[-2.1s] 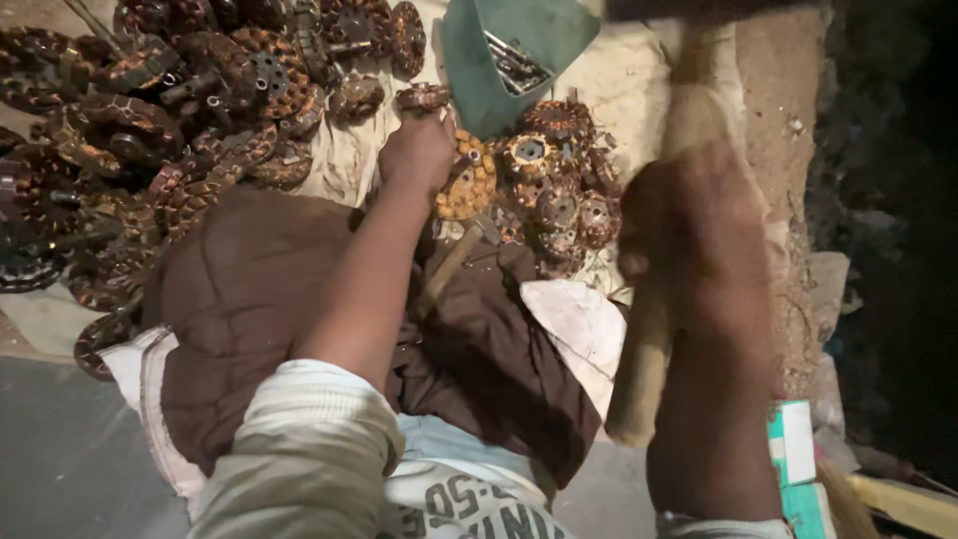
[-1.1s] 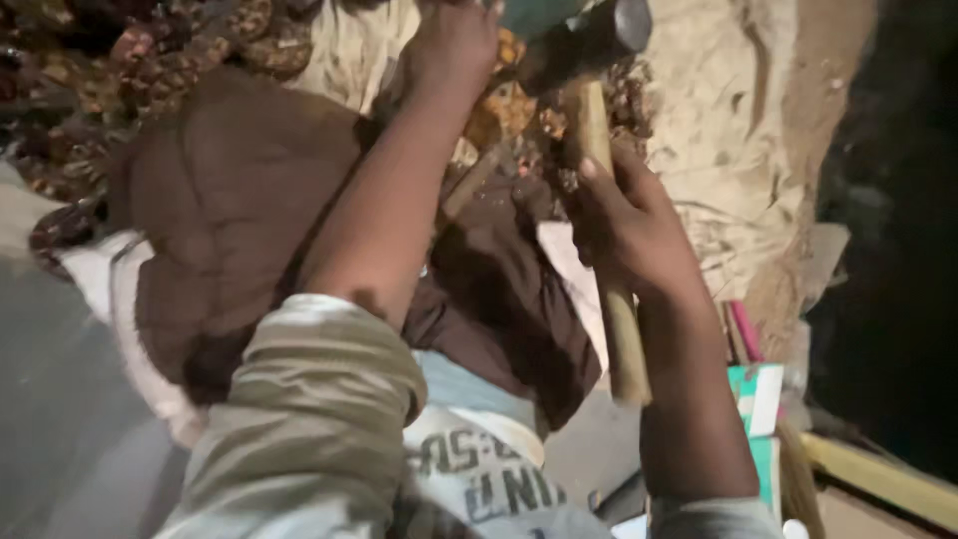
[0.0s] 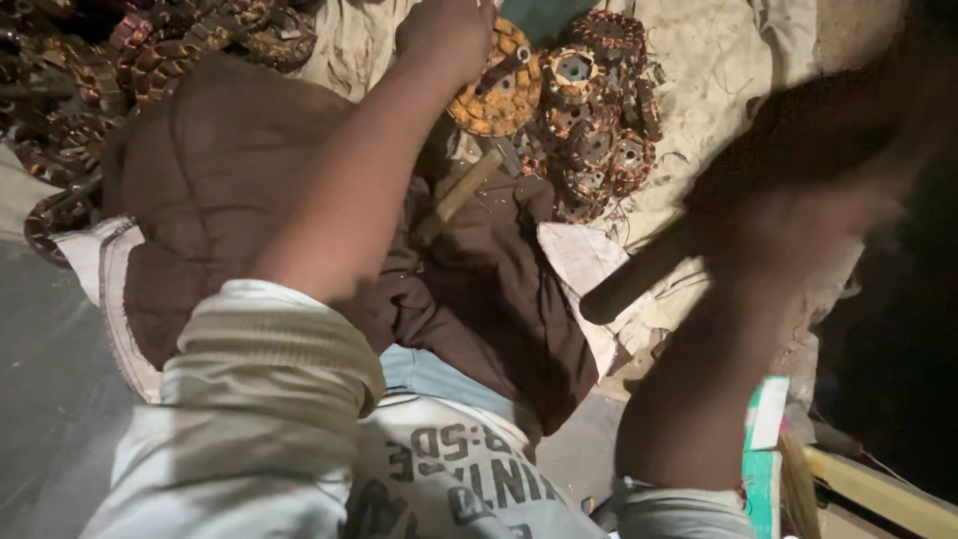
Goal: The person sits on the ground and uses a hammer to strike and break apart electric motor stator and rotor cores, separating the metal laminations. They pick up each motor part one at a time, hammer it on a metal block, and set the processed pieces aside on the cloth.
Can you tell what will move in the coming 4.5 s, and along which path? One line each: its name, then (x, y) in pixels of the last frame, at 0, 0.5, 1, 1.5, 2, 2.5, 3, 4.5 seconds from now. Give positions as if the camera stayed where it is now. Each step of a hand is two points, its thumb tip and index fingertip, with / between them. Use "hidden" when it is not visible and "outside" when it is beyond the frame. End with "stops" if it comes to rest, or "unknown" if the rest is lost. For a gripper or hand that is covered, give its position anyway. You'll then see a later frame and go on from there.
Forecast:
large hammer with long wooden handle: (801, 172) (813, 126) (580, 200) (484, 245) (460, 230) stops
yellow stator core: (495, 78) (495, 81) (489, 105) (472, 83) (444, 102) (436, 152) (476, 71) (620, 90)
steel motor shaft: (504, 69) (500, 70) (493, 102) (477, 79) hidden hidden hidden hidden
left hand: (494, 2)/(468, 17) (477, 6)/(467, 19) (485, 24)/(465, 59) (465, 2)/(452, 24) (419, 30)/(425, 58) (408, 99)/(407, 107) (252, 249)/(161, 172) (240, 252)/(173, 195)
right hand: (776, 131)/(785, 98) (802, 113)/(864, 66) (569, 195)/(581, 159) (476, 201)/(513, 161) (417, 179)/(476, 133) (481, 187)/(456, 166) (479, 98)/(504, 83) (287, 134)/(273, 72)

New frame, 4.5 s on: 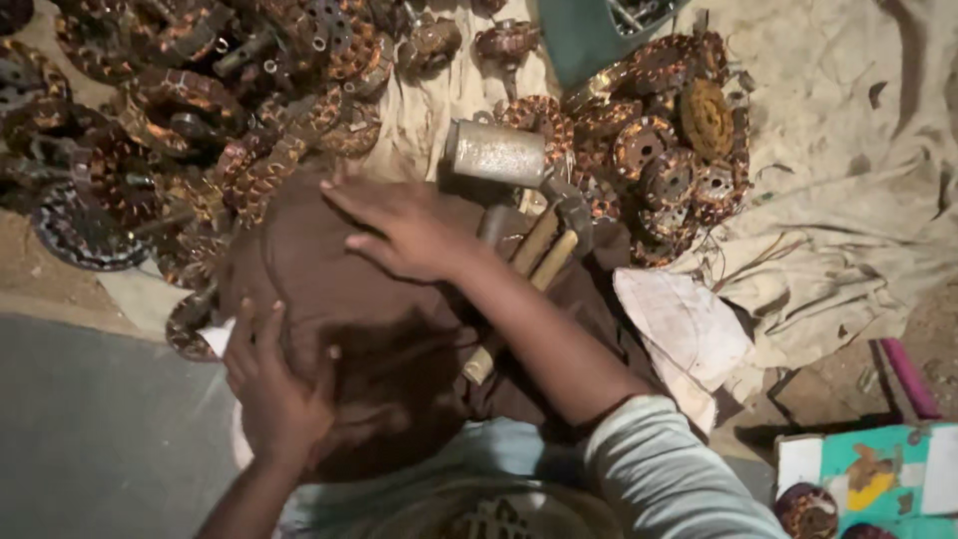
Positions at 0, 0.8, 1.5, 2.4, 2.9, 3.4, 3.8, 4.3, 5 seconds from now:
short metal pipe: (493, 228) (490, 227) (546, 256) (636, 392) (611, 348) (635, 336) (731, 385) (679, 368) (552, 155)
left hand: (335, 346)/(277, 303) (329, 351)/(277, 306) (385, 365)/(348, 321) (486, 283)/(516, 283) (538, 283)/(549, 257) (551, 152)/(522, 72) (360, 467)/(327, 407) (219, 349)/(158, 307) (380, 259)/(338, 201)
right hand: (367, 234)/(352, 177) (469, 223)/(497, 222) (532, 245)/(588, 209) (602, 417)/(756, 326) (596, 350)/(667, 302) (598, 341)/(682, 303) (692, 362)/(767, 339) (623, 364)/(659, 313) (496, 160)/(532, 111)

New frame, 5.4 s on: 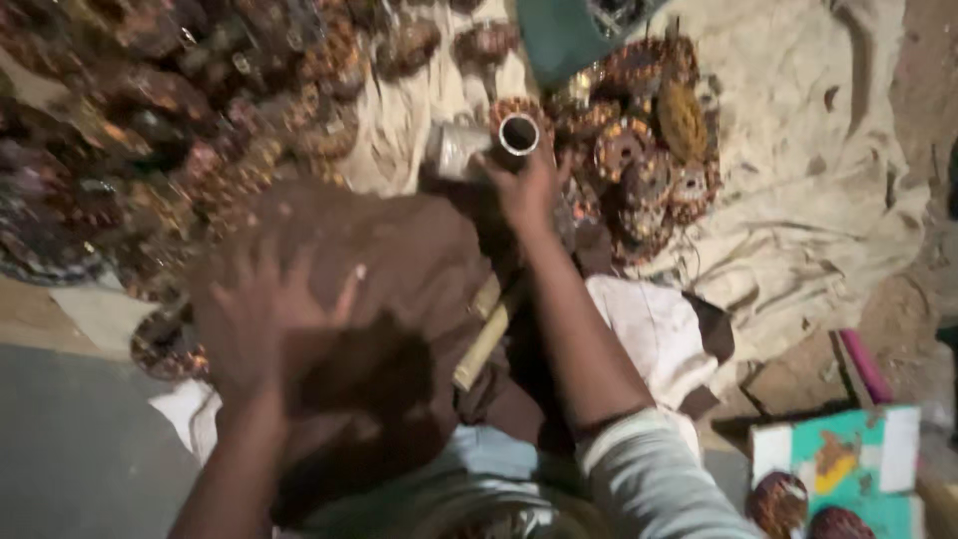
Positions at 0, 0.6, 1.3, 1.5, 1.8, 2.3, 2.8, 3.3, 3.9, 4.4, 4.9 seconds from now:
large hammer with long wooden handle: (494, 326) (494, 326) (494, 326) (494, 326) (494, 326) (494, 326) (494, 326) (494, 326) (494, 326) (505, 302) (636, 358)
copper-wound stator core: hidden hidden hidden hidden hidden (82, 100) (436, 279) (518, 131) (505, 136) (499, 151) (515, 144)
steel motor shaft: hidden hidden hidden hidden hidden (129, 152) (371, 268) (521, 107) (512, 101) (509, 135) (515, 140)
left hand: (353, 276)/(313, 234) (347, 271)/(311, 233) (274, 166)/(258, 119) (266, 183)/(273, 144) (236, 204)/(210, 193) (62, 125)/(95, 125) (426, 251)/(481, 273) (480, 72)/(456, 98) (501, 72)/(463, 61) (515, 96)/(489, 94) (519, 111)/(486, 95)
right hand: (478, 155)/(514, 126) (501, 445)/(499, 367) (629, 420)/(649, 390) (667, 407)/(693, 383) (664, 413)/(692, 391) (658, 403)/(684, 385) (656, 408)/(677, 387) (652, 401)/(674, 382) (673, 399)/(722, 372) (523, 232)/(576, 221) (629, 280)/(617, 266)

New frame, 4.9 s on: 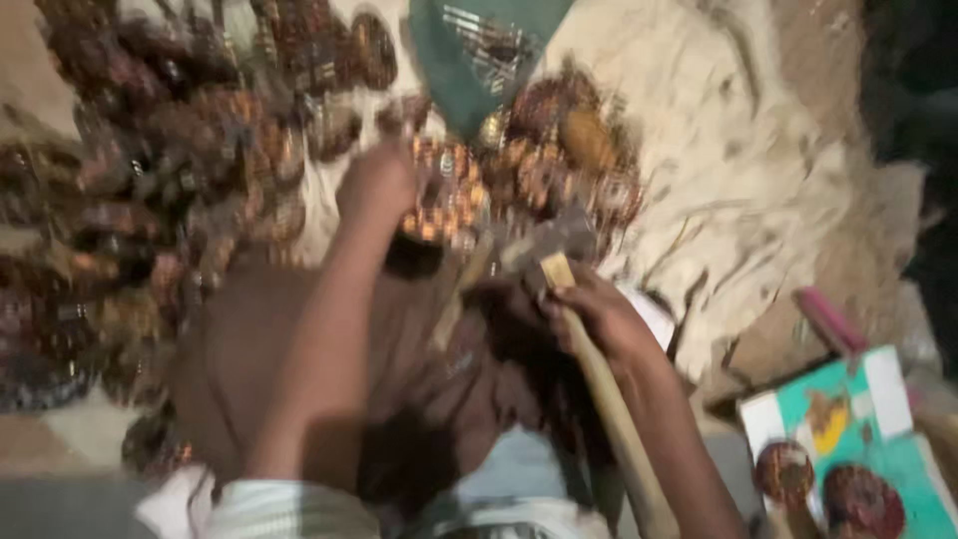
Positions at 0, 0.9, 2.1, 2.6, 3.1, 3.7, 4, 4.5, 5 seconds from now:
large hammer with long wooden handle: (587, 352) (626, 192) (796, 200) (876, 232) (858, 293) (816, 222) (677, 227) (727, 278) (699, 292)
copper-wound stator core: (440, 190) (441, 187) (450, 188) (451, 187) (452, 189) (425, 184) (452, 184) stops
steel motor shaft: (439, 187) (438, 185) (453, 175) (454, 176) (459, 175) (409, 169) (454, 171) (468, 172) hidden
left hand: (434, 163)/(406, 156) (400, 138)/(399, 147) (405, 137)/(398, 159) (410, 132)/(400, 156) (413, 127)/(402, 151) (376, 137)/(387, 164) (413, 128)/(403, 152) (413, 133)/(409, 151) unknown
right hand: (561, 283)/(549, 274) (610, 170)/(623, 130) (919, 126)/outside outside (947, 153)/(907, 156) (847, 146)/(802, 164) (647, 193)/(718, 115) (789, 182)/(819, 60) (734, 188)/(714, 125)

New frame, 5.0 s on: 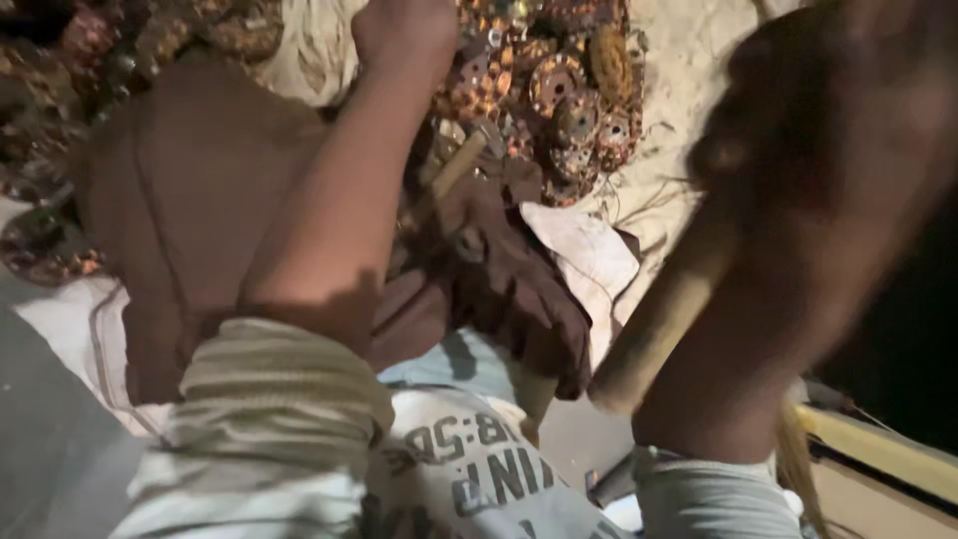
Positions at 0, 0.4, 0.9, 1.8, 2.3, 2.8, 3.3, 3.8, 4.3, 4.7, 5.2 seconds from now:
large hammer with long wooden handle: (726, 210) (583, 144) (583, 159) (599, 175) (549, 208) (572, 171) (553, 201) (546, 210) (520, 261) (498, 247) (475, 274)
copper-wound stator core: (471, 62) (472, 62) (456, 60) (456, 66) (455, 70) (459, 73) (459, 69) (454, 62) (444, 75) (425, 126) (437, 232)
right hand: (803, 109)/(795, 44) (560, 83)/(593, 27) (532, 91)/(578, 29) (555, 134)/(566, 98) (524, 138)/(550, 97) (513, 99)/(562, 35) (508, 126)/(551, 70) (505, 137)/(537, 88) (499, 206)/(521, 180) (483, 208)/(506, 183) (460, 252)/(456, 227)

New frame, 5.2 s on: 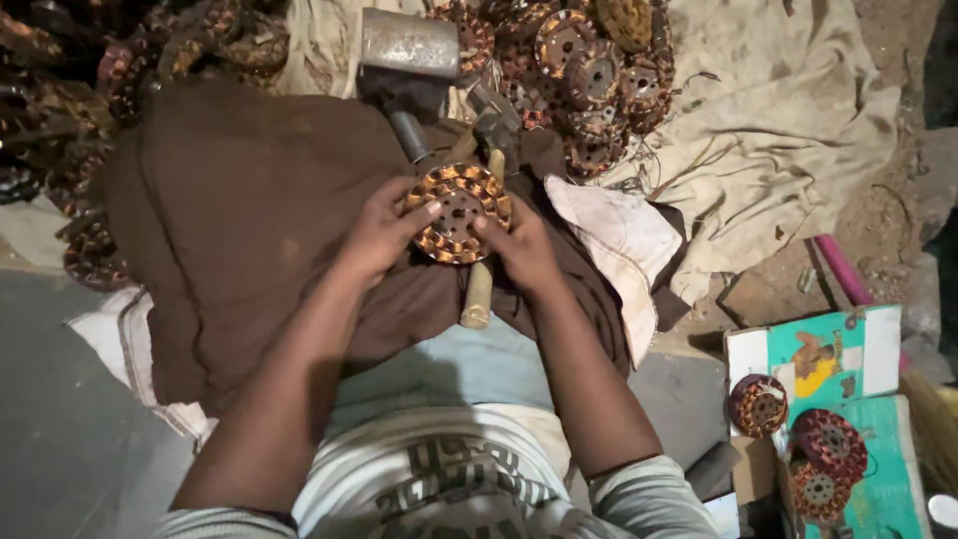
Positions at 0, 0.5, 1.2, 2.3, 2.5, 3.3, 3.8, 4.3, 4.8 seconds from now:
short metal pipe: (410, 135) (410, 135) (410, 135) (414, 144) (439, 139) (468, 126) (397, 115) stops
copper-wound stator core: (457, 213) (448, 186) (438, 199) (570, 10) stops
steel motor shaft: hidden hidden hidden hidden hidden (422, 165) (454, 138) (414, 158) (374, 178)
left hand: (436, 204)/(432, 189) (409, 182)/(418, 161) (397, 175)/(417, 157) (335, 106)/(377, 109) (370, 105)/(448, 113) (407, 178)/(435, 207) (424, 166)/(444, 197) (336, 204)/(362, 213) (367, 207)/(399, 236)
right hand: (475, 224)/(473, 202) (482, 219)/(485, 195) (473, 231)/(473, 202) (434, 174)/(432, 144) (453, 182)/(461, 134) (469, 143)/(492, 110) (461, 145)/(459, 153) (538, 185)/(538, 196) (545, 142)/(595, 90)

